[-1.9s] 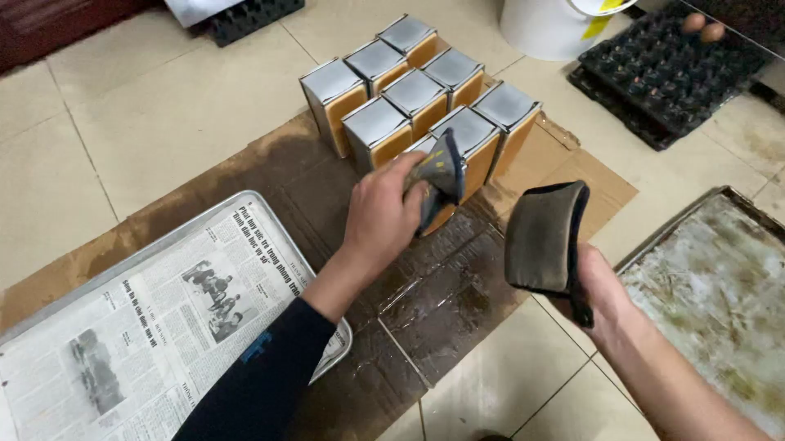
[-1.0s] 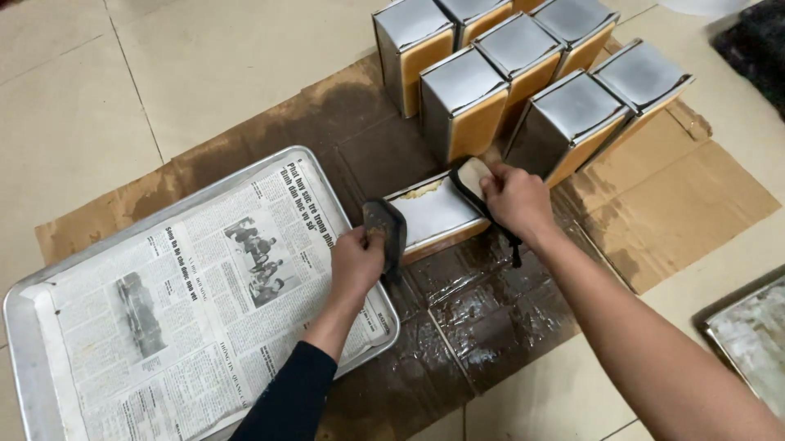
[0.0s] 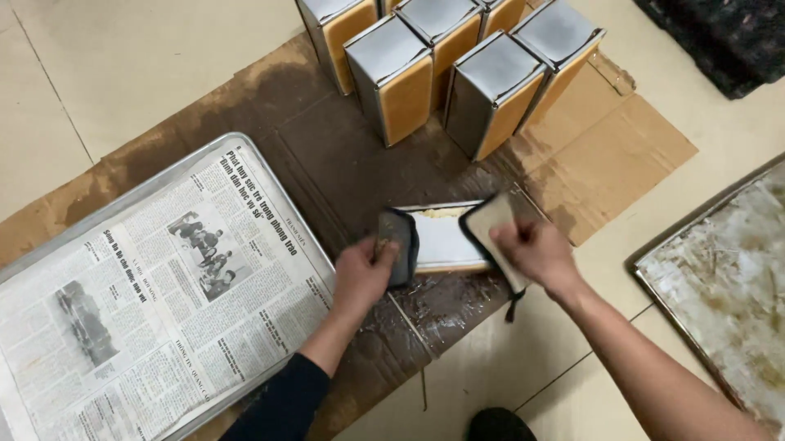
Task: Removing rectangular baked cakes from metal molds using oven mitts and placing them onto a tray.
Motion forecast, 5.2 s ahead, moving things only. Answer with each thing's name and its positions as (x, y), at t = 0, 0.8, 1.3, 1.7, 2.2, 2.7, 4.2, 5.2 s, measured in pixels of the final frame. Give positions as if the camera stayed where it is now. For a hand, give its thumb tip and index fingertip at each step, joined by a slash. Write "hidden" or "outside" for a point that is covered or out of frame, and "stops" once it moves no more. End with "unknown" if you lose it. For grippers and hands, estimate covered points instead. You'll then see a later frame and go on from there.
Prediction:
dark gray pot holder with yellow print: (396, 245) (259, 302) outside outside outside (290, 232) (722, 181) (539, 107)
beige pot holder with black trim: (493, 235) (368, 221) outside outside outside (487, 177) outside (688, 151)
rectangular metal mold: (442, 239) (260, 299) outside outside outside (362, 244) outside outside
golden rectangular cake: (448, 269) (368, 282) (68, 336) (3, 349) (27, 307) stops
golden rectangular cake: (510, 116) (510, 116) (510, 116) (510, 116) (510, 116) (510, 116) (510, 116) (501, 141)
left hand: (390, 239)/(380, 232) (254, 294)/(263, 306) outside outside outside (277, 232)/(281, 215) (729, 173)/(723, 159) (516, 118)/(528, 109)
right hand: (499, 221)/(506, 229) (345, 208)/(375, 204) (6, 332)/outside outside outside (482, 160)/(485, 172) outside (717, 122)/(691, 121)

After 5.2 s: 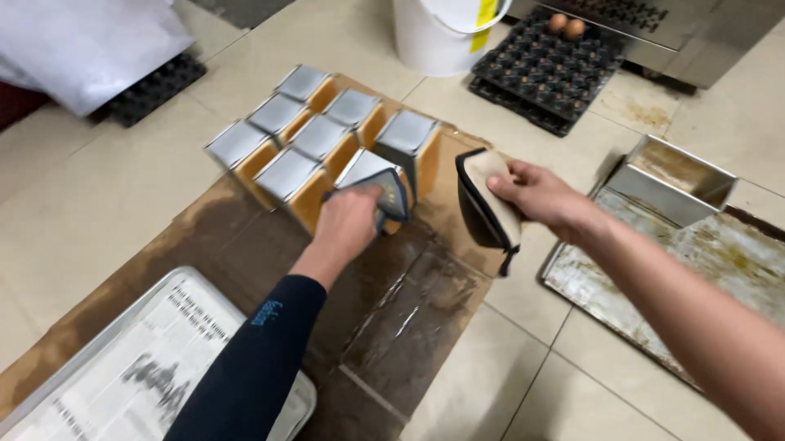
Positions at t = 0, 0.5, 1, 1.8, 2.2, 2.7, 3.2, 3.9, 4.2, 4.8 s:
dark gray pot holder with yellow print: (383, 196) (281, 315) (283, 294) (304, 317) (320, 271) (323, 268) (300, 292) (306, 309) (311, 322) outside
beige pot holder with black trim: (487, 200) (385, 215) (370, 262) (382, 272) (397, 275) (377, 251) (409, 252) (406, 259) (383, 274) (35, 381)
rectangular metal mold: (365, 181) (346, 258) (344, 282) (358, 300) (331, 284) (371, 274) (364, 273) (363, 289) (358, 302) (41, 397)
golden rectangular cake: (390, 220) (368, 272) (361, 308) (380, 325) (385, 311) (392, 293) (387, 301) (392, 319) (394, 330) (246, 378)
left hand: (369, 207)/(376, 199) (271, 313)/(266, 305) (282, 295)/(280, 297) (300, 311)/(302, 320) (309, 273)/(307, 265) (316, 264)/(316, 270) (294, 289)/(294, 289) (302, 307)/(300, 320) (307, 315)/(298, 330) outside
right hand: (490, 179)/(483, 180) (374, 208)/(384, 199) (364, 254)/(375, 254) (375, 267)/(386, 271) (380, 258)/(393, 258) (371, 242)/(377, 248) (403, 242)/(407, 248) (397, 251)/(408, 259) (373, 267)/(380, 272) (48, 398)/(35, 370)

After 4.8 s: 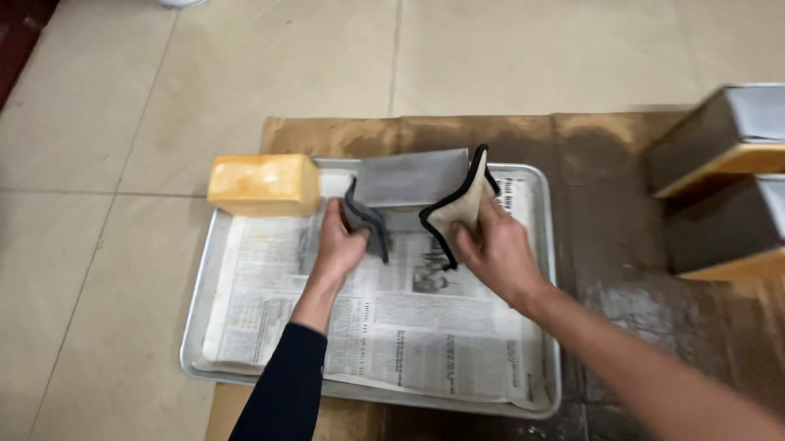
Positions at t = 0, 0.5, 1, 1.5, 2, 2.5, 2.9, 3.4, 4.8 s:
dark gray pot holder with yellow print: (364, 220) (319, 178) (399, 181) (630, 324) (694, 382) outside outside outside (659, 365)
beige pot holder with black trim: (461, 202) (422, 181) (575, 161) outside outside outside outside outside outside
rectangular metal mold: (412, 190) (373, 161) (478, 143) (641, 403) (692, 409) outside outside outside outside
rectangular metal mold: outside outside outside outside outside outside outside outside (653, 372)
golden rectangular cake: (469, 297) (371, 213) (349, 178) stops
golden rectangular cake: outside outside outside outside outside outside outside outside (643, 406)
left hand: (366, 230)/(360, 209) (327, 187)/(313, 167) (394, 209)/(378, 163) (631, 312)/(626, 315) (699, 375)/(693, 369) outside outside outside (670, 361)/(644, 352)
right hand: (459, 227)/(466, 192) (414, 199)/(415, 185) (558, 206)/(551, 201) outside outside outside outside outside outside

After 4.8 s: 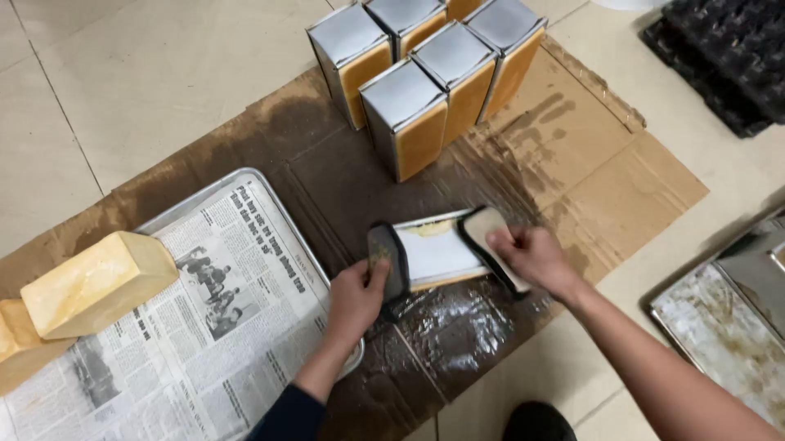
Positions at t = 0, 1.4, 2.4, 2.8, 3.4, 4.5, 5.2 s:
dark gray pot holder with yellow print: (386, 263) (384, 225) (394, 273) (356, 296) (130, 274) (350, 255) (533, 238)
beige pot holder with black trim: (493, 245) (524, 240) (516, 258) (467, 247) (221, 212) (523, 234) (751, 346)
rectangular metal mold: (439, 251) (442, 246) (455, 270) (422, 273) (181, 214) (440, 272) (674, 285)
golden rectangular cake: (448, 281) (442, 274) (459, 299) (445, 302) hidden (210, 214) (210, 214)
left hand: (383, 258)/(378, 260) (383, 224)/(380, 218) (394, 267)/(384, 278) (350, 294)/(338, 295) (128, 284)/(102, 269) (343, 250)/(344, 245) (530, 233)/(531, 220)
right hand: (493, 233)/(496, 245) (525, 224)/(526, 231) (510, 245)/(518, 252) (455, 236)/(468, 237) (227, 231)/(219, 201) (523, 227)/(515, 233) (759, 342)/(771, 354)

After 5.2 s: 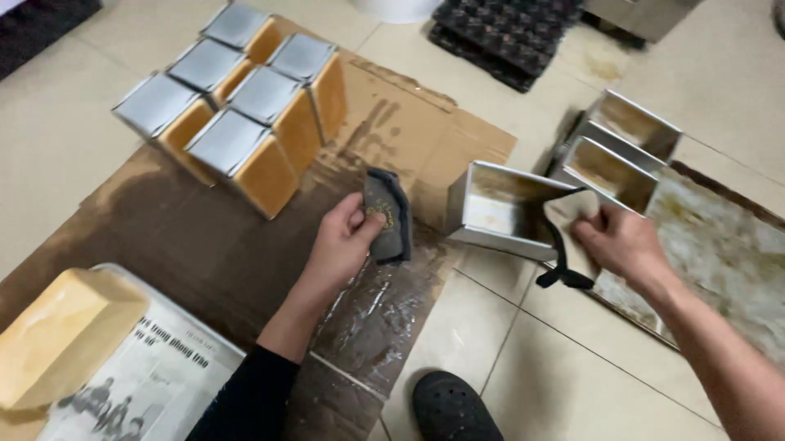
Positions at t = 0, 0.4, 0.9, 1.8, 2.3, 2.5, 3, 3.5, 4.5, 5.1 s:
dark gray pot holder with yellow print: (386, 217) (459, 225) (347, 155) (173, 290) (239, 288) (235, 270) (258, 295) (267, 236) (238, 249) (241, 243)
beige pot holder with black trim: (573, 233) (634, 264) (543, 160) (194, 178) (333, 222) (320, 205) (357, 226) (356, 219) (372, 197) (333, 185)
rectangular metal mold: (513, 211) (583, 234) (595, 234) hidden hidden hidden hidden hidden hidden hidden
rectangular metal mold: (243, 159) (243, 159) (243, 159) (211, 236) (301, 254) (294, 237) (320, 259) (269, 237) (320, 231) (301, 219)
golden rectangular cake: (269, 179) (269, 179) (269, 179) (235, 246) (316, 276) (312, 260) (333, 280) (331, 273) (325, 256) (324, 268)
left hand: (381, 214)/(380, 203) (456, 222)/(458, 211) (333, 163)/(322, 130) (164, 292)/(166, 290) (238, 287)/(239, 287) (228, 263)/(222, 268) (254, 290)/(254, 300) (250, 235)/(247, 230) (229, 245)/(225, 241) (239, 241)/(242, 260)
right hand: (574, 227)/(587, 232) (645, 259)/(659, 269) (562, 144)/(552, 148) (222, 178)/(217, 166) (328, 218)/(340, 219) (311, 195)/(323, 196) (347, 219)/(362, 226) (340, 209)/(352, 209) (364, 185)/(376, 192) (328, 184)/(348, 191)

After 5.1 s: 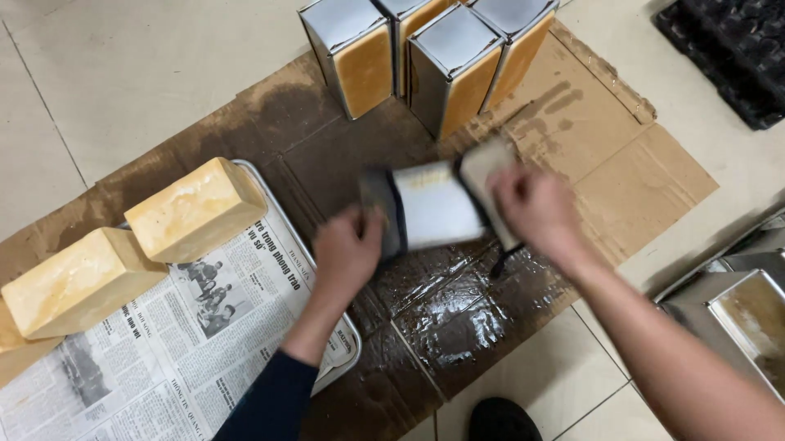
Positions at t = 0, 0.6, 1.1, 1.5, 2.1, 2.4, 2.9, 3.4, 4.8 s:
dark gray pot holder with yellow print: (380, 216) (380, 256) outside outside outside outside outside outside (563, 189)
beige pot holder with black trim: (492, 190) (484, 225) (100, 356) outside outside outside outside (195, 251) (767, 251)
rectangular metal mold: (435, 206) (432, 249) (83, 400) outside outside outside outside (73, 321) (666, 208)
golden rectangular cake: (444, 274) (438, 288) outside hidden hidden hidden outside outside hidden
left hand: (382, 215)/(374, 231) (378, 249)/(363, 260) outside/(57, 434) outside outside outside outside outside (563, 191)/(564, 181)
right hand: (489, 187)/(503, 200) (479, 210)/(484, 213) (88, 363)/(121, 338) outside outside outside outside (192, 256)/(207, 238) (781, 246)/outside

